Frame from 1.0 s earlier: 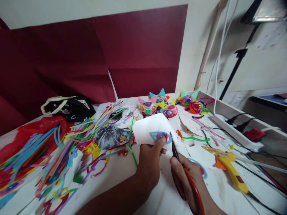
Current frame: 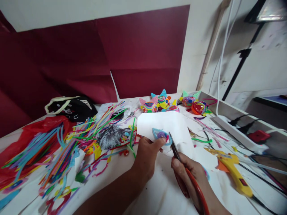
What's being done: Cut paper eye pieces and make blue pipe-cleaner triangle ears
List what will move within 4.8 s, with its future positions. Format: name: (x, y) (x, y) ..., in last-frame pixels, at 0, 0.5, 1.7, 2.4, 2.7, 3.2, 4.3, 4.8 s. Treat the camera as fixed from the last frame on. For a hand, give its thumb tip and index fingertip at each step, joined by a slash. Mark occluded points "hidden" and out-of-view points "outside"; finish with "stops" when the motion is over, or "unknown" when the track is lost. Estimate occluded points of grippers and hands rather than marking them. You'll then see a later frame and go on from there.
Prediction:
white paper with blue and purple eye piece: (162, 133) (164, 133) (164, 135) (164, 135) (163, 136) (164, 137) stops
left hand: (166, 138)/(165, 141) (166, 138)/(164, 142) (165, 135)/(165, 132) (165, 138)/(166, 136) (165, 139)/(165, 136) (166, 142)/(166, 139) (169, 143)/(170, 141) (168, 143)/(169, 142)
right hand: (171, 160)/(177, 175) (171, 161)/(179, 177) (170, 162)/(181, 176) (169, 163)/(180, 175) (168, 165)/(178, 175) (168, 165)/(179, 175) (169, 163)/(177, 176) (167, 166)/(177, 176)

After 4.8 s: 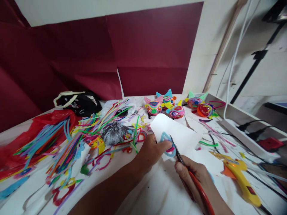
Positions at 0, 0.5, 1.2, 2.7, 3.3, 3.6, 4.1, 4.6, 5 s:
left hand: (174, 143)/(174, 142) (174, 144)/(175, 143) (173, 142)/(174, 142) (173, 143)/(172, 145) (173, 144)/(172, 145) (172, 143)/(173, 142) (171, 140)/(171, 140) (171, 142)/(170, 143) (171, 144)/(171, 147)
right hand: (172, 166)/(182, 177) (173, 165)/(184, 177) (172, 166)/(180, 175) (176, 164)/(182, 177) (178, 165)/(182, 179) (181, 166)/(177, 175) (179, 169)/(182, 181) (178, 170)/(186, 186) (178, 169)/(184, 185)

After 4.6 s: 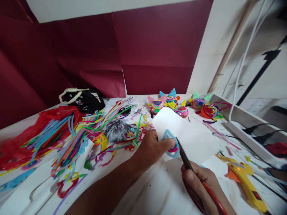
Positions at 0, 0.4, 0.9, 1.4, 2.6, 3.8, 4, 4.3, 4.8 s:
white paper with blue and purple eye piece: (174, 137) (175, 138) (176, 140) (176, 141) (178, 144) (176, 145) stops
left hand: (176, 142)/(175, 143) (176, 144)/(176, 147) (178, 147)/(175, 149) (178, 150)/(175, 151) (182, 155)/(182, 156) (176, 142)/(175, 146) stops

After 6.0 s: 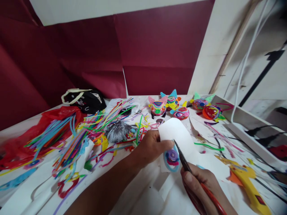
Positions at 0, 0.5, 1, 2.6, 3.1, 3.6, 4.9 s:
red-handled scissors: (189, 173) (192, 175) (191, 174) (222, 154) (207, 138) (207, 128) (185, 174)
white paper with blue and purple eye piece: (173, 149) (173, 150) (174, 151) (180, 139) (182, 155) (173, 155) (170, 131)
left hand: (176, 145)/(176, 146) (175, 147)/(174, 147) (174, 148)/(171, 150) (178, 137)/(178, 135) (180, 149)/(183, 144) (174, 147)/(172, 148) (168, 130)/(165, 132)
right hand: (182, 171)/(188, 189) (181, 176)/(194, 191) (180, 173)/(192, 188) (198, 150)/(206, 144) (198, 149)/(205, 147) (186, 132)/(194, 124) (176, 162)/(177, 187)

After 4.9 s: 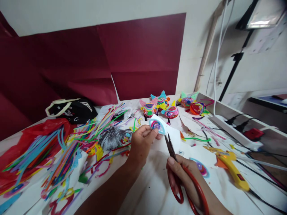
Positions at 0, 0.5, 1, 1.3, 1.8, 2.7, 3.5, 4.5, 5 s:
left hand: (159, 129)/(157, 132) (160, 130)/(157, 133) (159, 131)/(157, 134) (159, 131)/(157, 135) (157, 130)/(156, 135) (158, 129)/(156, 136) (157, 130)/(156, 136) (158, 131)/(158, 138) (158, 132)/(158, 138)
right hand: (168, 158)/(172, 180) (166, 156)/(170, 173) (167, 154)/(172, 173) (166, 154)/(175, 171) (170, 159)/(171, 176) (167, 155)/(166, 173) (162, 155)/(165, 171) (163, 157)/(173, 172) (163, 155)/(174, 172)

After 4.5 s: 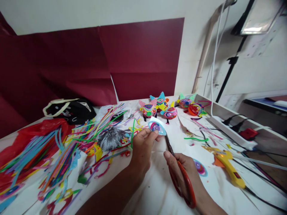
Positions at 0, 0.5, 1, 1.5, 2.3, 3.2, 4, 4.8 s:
red-handled scissors: (175, 163) (175, 161) (177, 160) (179, 158) (194, 172) (186, 158) stops
white paper with blue and purple eye piece: (158, 128) (158, 128) (158, 128) (158, 128) (157, 127) (162, 131) (163, 132) (164, 133)
left hand: (158, 131)/(158, 137) (158, 131)/(158, 138) (158, 132)/(159, 137) (159, 132)/(160, 138) (158, 130)/(158, 134) (164, 135)/(163, 141) stops
right hand: (163, 155)/(173, 171) (162, 154)/(174, 170) (164, 152)/(175, 167) (165, 154)/(179, 166) (190, 168)/(197, 193) (174, 154)/(183, 167) (173, 153)/(185, 167) (174, 155)/(188, 165)

